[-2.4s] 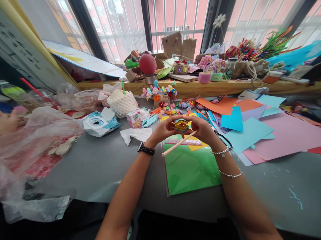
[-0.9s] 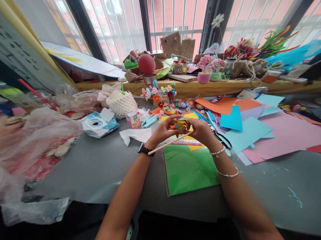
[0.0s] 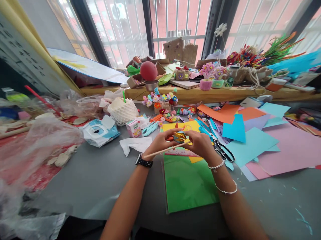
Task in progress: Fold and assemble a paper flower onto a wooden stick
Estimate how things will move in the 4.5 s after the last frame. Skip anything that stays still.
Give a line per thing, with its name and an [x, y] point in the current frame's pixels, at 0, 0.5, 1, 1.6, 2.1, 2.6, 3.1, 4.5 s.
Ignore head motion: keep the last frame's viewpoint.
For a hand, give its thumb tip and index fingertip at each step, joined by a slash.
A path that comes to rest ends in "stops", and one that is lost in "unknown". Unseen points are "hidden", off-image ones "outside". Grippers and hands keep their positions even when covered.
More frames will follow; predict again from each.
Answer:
multicolored folded paper flower: [180, 137] [180, 139] [180, 139] [178, 129] [181, 133] [179, 134] [183, 139] [179, 138]
wooden stick: [167, 150] [168, 158] [167, 157] [178, 136] [182, 123] [172, 138] [182, 125] [177, 141]
left hand: [180, 145]/[182, 129] [181, 147]/[183, 133] [181, 145]/[181, 132] [178, 138]/[177, 121] [178, 132]/[176, 131] [182, 138]/[183, 132] [189, 146]/[185, 133] [181, 135]/[179, 134]
right hand: [178, 145]/[182, 135] [181, 142]/[184, 139] [181, 141]/[183, 137] [189, 132]/[186, 129] [191, 128]/[190, 130] [184, 132]/[183, 137] [188, 128]/[189, 141] [182, 135]/[183, 135]

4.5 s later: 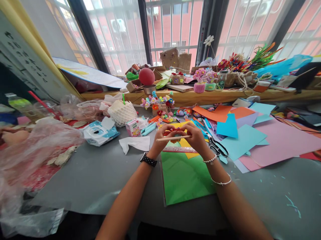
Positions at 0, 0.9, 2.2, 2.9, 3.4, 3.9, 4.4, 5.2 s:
multicolored folded paper flower: [176, 135] [179, 140] [178, 139] [178, 134] [179, 139] [177, 137] [176, 131] [175, 129]
wooden stick: [174, 138] [178, 136] [168, 154] [181, 137] [174, 136] [172, 136] [182, 127] [201, 105]
left hand: [177, 132]/[175, 131] [179, 137]/[176, 134] [177, 136]/[174, 136] [177, 133]/[175, 127] [179, 136]/[178, 132] [182, 137]/[179, 131] [182, 135]/[174, 116] [181, 136]/[176, 119]
right hand: [178, 131]/[179, 132] [179, 134]/[181, 135] [180, 135]/[181, 137] [182, 129]/[185, 131] [182, 133]/[179, 131] [183, 131]/[181, 131] [186, 129]/[182, 126] [189, 133]/[179, 123]

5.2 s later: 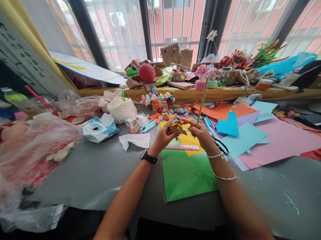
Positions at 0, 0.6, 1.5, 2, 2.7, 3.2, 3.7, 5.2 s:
multicolored folded paper flower: [176, 127] [176, 127] [170, 121] [170, 122] [174, 123] [174, 124] [175, 125] [175, 127]
wooden stick: [203, 102] [206, 113] [164, 147] [166, 122] [164, 125] [164, 126] [164, 126] [165, 123]
left hand: [181, 133]/[177, 116] [180, 133]/[181, 117] [174, 126]/[169, 119] [175, 128]/[168, 117] [178, 131]/[174, 118] [179, 131]/[175, 119] [178, 128]/[176, 123] [175, 126]/[172, 121]
right hand: [189, 130]/[180, 121] [188, 123]/[186, 120] [174, 136]/[176, 126] [182, 127]/[182, 122] [183, 128]/[182, 128] [181, 129]/[181, 128] [182, 128]/[180, 129] [176, 133]/[178, 129]

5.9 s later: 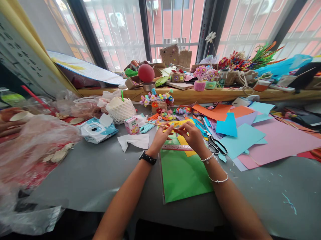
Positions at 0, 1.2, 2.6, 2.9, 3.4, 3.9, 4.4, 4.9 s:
multicolored folded paper flower: [174, 128] [176, 130] [178, 126] [183, 125] [176, 130] stops
wooden stick: [163, 127] [169, 133] [168, 132] [167, 125] [158, 138] [159, 136] [159, 139] [157, 137]
left hand: [172, 125]/[169, 123] [176, 131]/[176, 130] [177, 132]/[177, 132] [150, 119]/[152, 114] [170, 126]/[172, 118] [171, 127]/[174, 120] stops
right hand: [179, 130]/[180, 132] [178, 132]/[178, 133] [177, 131]/[183, 136] [182, 127]/[187, 132] [176, 134]/[181, 137] [177, 134]/[182, 136] stops

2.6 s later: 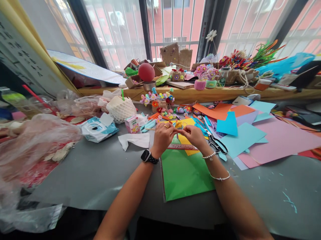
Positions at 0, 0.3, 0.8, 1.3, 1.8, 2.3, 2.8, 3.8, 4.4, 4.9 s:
wooden stick: [168, 131] [168, 124] [158, 137] [160, 135] [159, 138] [158, 136] stops
left hand: [178, 131]/[177, 131] [151, 118]/[152, 113] [171, 125]/[173, 117] [171, 126]/[174, 119] [172, 127]/[176, 122] [171, 126]/[175, 121] [169, 124]/[174, 118] stops

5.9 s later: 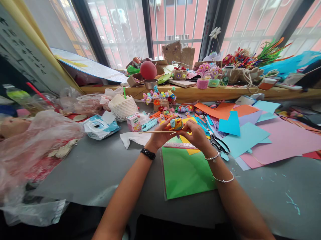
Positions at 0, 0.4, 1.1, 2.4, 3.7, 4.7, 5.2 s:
multicolored folded paper flower: [177, 124] [177, 124] [176, 124] [182, 124] [180, 130] [180, 141] [179, 146]
wooden stick: [160, 132] [160, 133] [160, 132] [184, 106] [180, 108] [170, 117] [168, 120]
left hand: [170, 121]/[176, 115] [170, 122]/[176, 115] [171, 122]/[175, 115] [182, 132]/[175, 117] [180, 129]/[180, 123] [181, 133]/[178, 132] [182, 136]/[179, 136]
right hand: [178, 132]/[185, 133] [178, 133]/[186, 133] [177, 132]/[184, 132] [187, 122]/[189, 126] [180, 127]/[181, 122] [180, 130]/[182, 131] [180, 137]/[182, 137]

